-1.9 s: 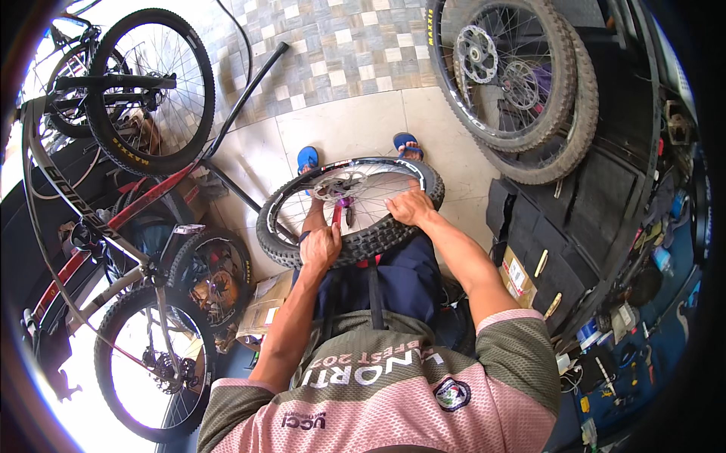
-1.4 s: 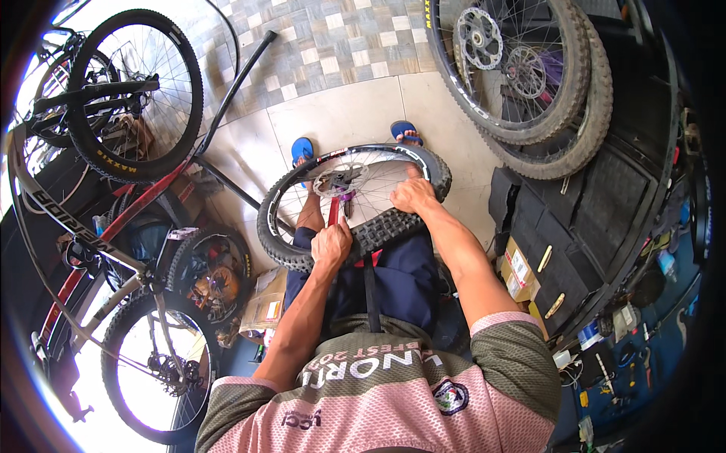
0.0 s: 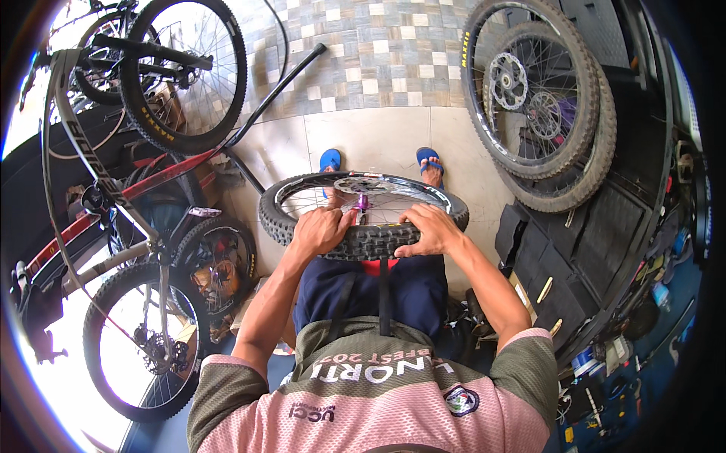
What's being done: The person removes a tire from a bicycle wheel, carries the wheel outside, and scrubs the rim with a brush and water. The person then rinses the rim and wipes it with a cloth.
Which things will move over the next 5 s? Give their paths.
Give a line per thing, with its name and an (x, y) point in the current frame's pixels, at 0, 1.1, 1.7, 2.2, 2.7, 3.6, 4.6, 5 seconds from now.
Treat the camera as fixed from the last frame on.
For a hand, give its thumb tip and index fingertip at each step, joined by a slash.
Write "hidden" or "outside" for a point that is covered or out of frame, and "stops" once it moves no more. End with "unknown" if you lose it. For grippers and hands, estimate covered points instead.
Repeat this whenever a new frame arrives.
black knobby bicycle tire: (363, 216) (377, 175) (377, 159) (372, 169) (367, 171) (356, 177) (357, 188) (359, 191)
bicycle wheel with black rim and purple hub: (363, 204) (380, 163) (381, 147) (376, 161) (374, 162) (360, 166) (362, 176) (367, 179)
left hand: (349, 214)/(339, 223) (369, 212)/(373, 181) (381, 177)/(374, 164) (371, 212)/(367, 182) (364, 211)/(353, 190) (321, 213)/(332, 184) (345, 231)/(347, 207) (326, 229)/(335, 243)
right hand: (397, 257)/(404, 221) (376, 211)/(385, 185) (388, 178)/(401, 166) (384, 208)/(397, 187) (365, 219)/(387, 192) (376, 231)/(392, 201) (372, 204)/(387, 216) (365, 215)/(377, 229)

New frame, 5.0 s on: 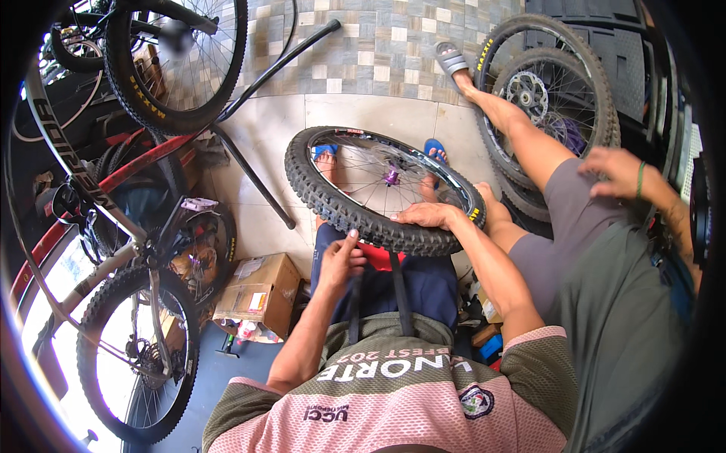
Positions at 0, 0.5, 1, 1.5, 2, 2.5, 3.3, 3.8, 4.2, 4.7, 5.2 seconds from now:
black knobby bicycle tire: (383, 191) (380, 197) (383, 198) (379, 193) (379, 180) (356, 121) (386, 103) (391, 93) (398, 93) (405, 91) (418, 87)
bicycle wheel with black rim and purple hub: (390, 178) (388, 181) (390, 180) (389, 179) (393, 170) (383, 121) (402, 109) (403, 101) (408, 106) (411, 104) (432, 97)
left hand: (355, 232)/(356, 244) (363, 233)/(363, 233) (364, 234)/(364, 229) (374, 236)/(370, 229) (386, 222)/(382, 218) (370, 186)/(347, 174) (391, 101)/(354, 74) (370, 155)/(344, 129) (372, 140)/(362, 131) (374, 131)/(361, 117) (389, 151)/(355, 124)
right hand: (391, 217)/(394, 229) (381, 227)/(390, 238) (384, 221)/(392, 225) (370, 221)/(386, 207) (359, 192)/(354, 196) (354, 156)/(352, 149) (385, 108)/(374, 113) (410, 97)/(398, 103) (377, 130)/(366, 131) (383, 133)/(381, 130) (413, 113)/(405, 103)

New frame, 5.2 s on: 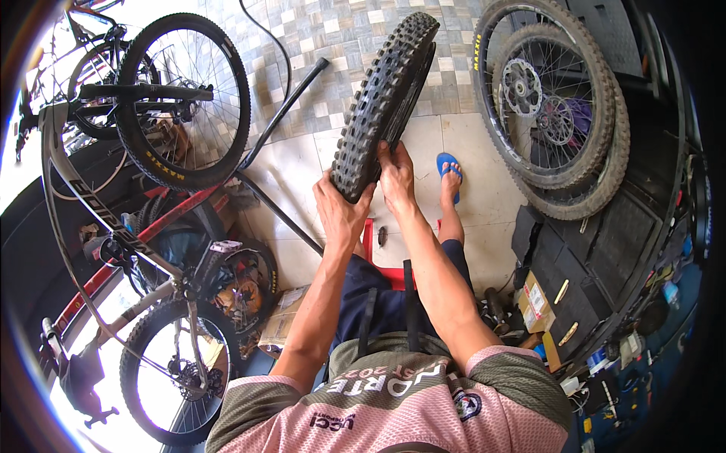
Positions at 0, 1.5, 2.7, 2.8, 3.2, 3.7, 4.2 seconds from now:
black knobby bicycle tire: (380, 116) (383, 124) (381, 144) (378, 145) (364, 122) (364, 90) (377, 101)
bicycle wheel with black rim and purple hub: (400, 120) (391, 134) (392, 154) (391, 154) (383, 133) (397, 105) (398, 112)
left hand: (364, 183)/(327, 165) (392, 95)/(371, 81) (383, 142)/(367, 124) (379, 142)/(363, 124) (336, 167)/(315, 145) (330, 186)/(304, 164) (390, 111)/(353, 66)
right hand: (382, 141)/(377, 132) (363, 179)/(355, 170) (416, 88)/(399, 89) (411, 89)/(397, 88) (370, 108)/(379, 111) (347, 139)/(362, 147) (347, 165)/(356, 173)

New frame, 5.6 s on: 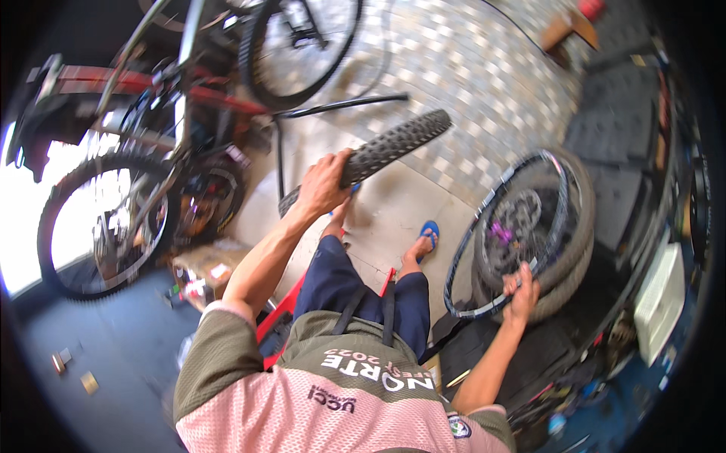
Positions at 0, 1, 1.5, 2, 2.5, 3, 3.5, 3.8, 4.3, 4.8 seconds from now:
black knobby bicycle tire: (365, 162) (243, 250) (226, 270) (222, 278) (230, 281) (231, 284) (229, 283) (230, 283) (229, 282) (221, 281)
bicycle wheel with black rim and purple hub: (505, 232) (420, 186) (372, 164) (370, 157) (341, 158) (345, 166) (344, 165) (343, 161) (332, 168) (338, 169)
left hand: (346, 187)/(348, 151) (233, 273)/(220, 248) (225, 292)/(207, 277) (215, 298)/(201, 292) (223, 306)/(210, 304) (219, 308)/(208, 309) (216, 307)/(205, 311) (214, 307)/(205, 311) (213, 308)/(204, 312) (222, 286)/(208, 294)
right hand: (525, 262)/(520, 279) (473, 163)/(482, 185) (410, 131)/(425, 148) (392, 115)/(408, 127) (357, 112)/(369, 122) (355, 126)/(368, 131) (356, 129)/(371, 134) (357, 130)/(370, 132) (344, 145)/(356, 143) (363, 160)/(372, 154)

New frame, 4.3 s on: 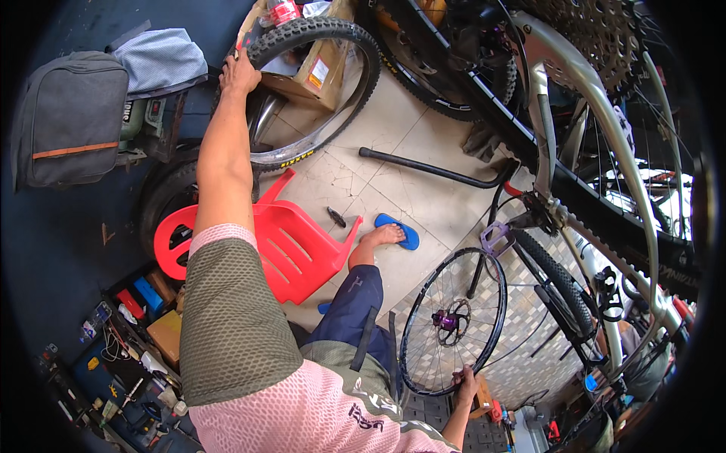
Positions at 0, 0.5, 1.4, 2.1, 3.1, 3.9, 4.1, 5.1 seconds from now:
bicycle wheel with black rim and purple hub: (450, 322) (448, 329) (424, 431) (401, 423) (392, 433) (390, 446) (389, 445) outside
left hand: (254, 72)/(242, 48) (304, 116)/(287, 87) (473, 421)/(468, 408) (409, 411)/(409, 400) (384, 445)/(396, 438) (409, 450)/(409, 441) outside/(409, 446) outside
right hand: (467, 366)/(465, 372) (453, 369)/(454, 374) (388, 437)/(382, 432) (405, 451)/(411, 441) (392, 445)/(401, 434) (389, 447)/(393, 441) (396, 445)/(405, 436) outside

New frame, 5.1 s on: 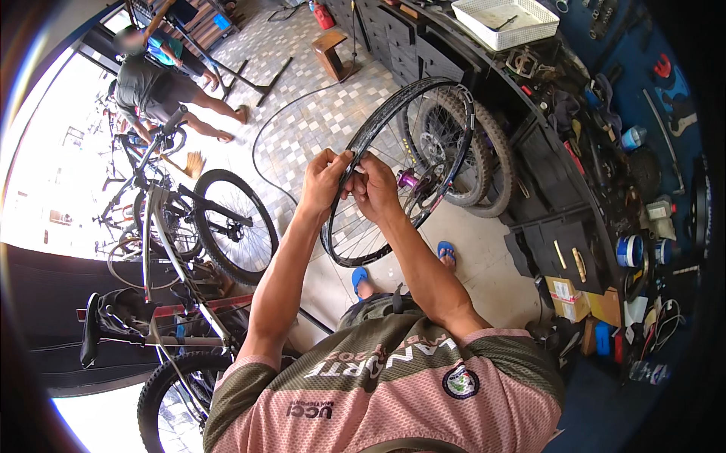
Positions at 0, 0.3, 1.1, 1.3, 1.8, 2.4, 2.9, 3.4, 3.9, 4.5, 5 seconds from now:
bicycle wheel with black rim and purple hub: (400, 176) (405, 171) (399, 186) (402, 182) (398, 165) (383, 148) (378, 159) (374, 170) (363, 176) (357, 184) (360, 189)
left hand: (349, 151)/(345, 167) (348, 148)/(342, 163) (352, 149)/(343, 168) (344, 147)/(340, 163) (308, 146)/(315, 158) (277, 152)/(291, 163) (287, 165)/(300, 173) (306, 169)/(304, 186) (297, 172)/(315, 187) (303, 176)/(322, 188) (311, 178)/(330, 189)
right hand: (363, 152)/(351, 159) (362, 149)/(351, 153) (363, 159)/(354, 157) (357, 157)/(347, 158) (325, 157)/(317, 159) (299, 153)/(292, 156) (311, 164)/(302, 168) (323, 173)/(312, 173) (332, 172)/(319, 180) (338, 177)/(320, 182) (340, 182)/(324, 182)

